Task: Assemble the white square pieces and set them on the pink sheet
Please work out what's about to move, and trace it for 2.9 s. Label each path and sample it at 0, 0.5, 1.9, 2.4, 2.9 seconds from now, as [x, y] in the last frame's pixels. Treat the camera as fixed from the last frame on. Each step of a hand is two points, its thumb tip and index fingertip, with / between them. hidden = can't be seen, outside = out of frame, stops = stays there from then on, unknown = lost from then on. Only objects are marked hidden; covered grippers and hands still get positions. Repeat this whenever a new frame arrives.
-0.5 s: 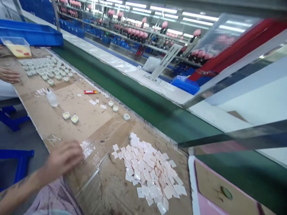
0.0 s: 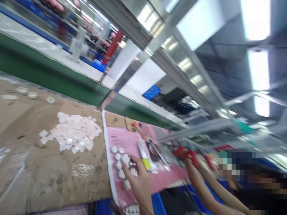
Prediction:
white capped square piece: [126, 159] hidden [119, 149] stops
white square housing with yellow insert: hidden [53, 176] [61, 186] [61, 186] [58, 189]
flat white square tile: hidden hidden [51, 205] [70, 174] [81, 155]
right hand: [122, 162]/[125, 157] [122, 143]/[123, 139] [56, 214]/[52, 199] unknown

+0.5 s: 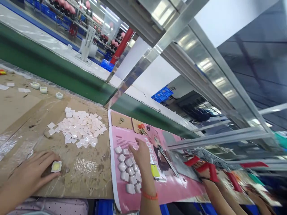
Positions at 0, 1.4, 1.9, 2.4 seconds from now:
white square housing with yellow insert: [57, 167] [64, 178] [64, 178] [61, 180]
flat white square tile: hidden [52, 191] [72, 165] [84, 149]
right hand: [127, 142]/[128, 138] [56, 201]/[53, 186] unknown

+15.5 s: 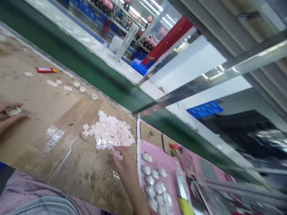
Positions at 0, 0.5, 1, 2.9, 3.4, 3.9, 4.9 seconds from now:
flat white square tile: hidden hidden hidden [88, 190] [87, 196] [93, 187] [93, 170]
right hand: [115, 151]/[115, 148] [110, 154]/[108, 146] [111, 159]/[108, 153] [97, 187]/[93, 184] [90, 202]/[86, 192] [98, 196]/[91, 188] [100, 187]/[92, 177]

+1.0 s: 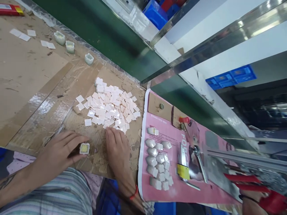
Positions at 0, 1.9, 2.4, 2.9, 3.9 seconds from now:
flat white square tile: hidden [80, 167] [79, 171] [88, 161] [87, 146]
left hand: [86, 150]/[88, 140] [77, 167]/[79, 164] [76, 166]/[74, 174] [79, 164]/[74, 164] [79, 154]/[84, 152]
right hand: [108, 133]/[106, 127] [88, 165]/[85, 162] [83, 177]/[78, 168] [93, 170]/[86, 163] [95, 162]/[86, 153]

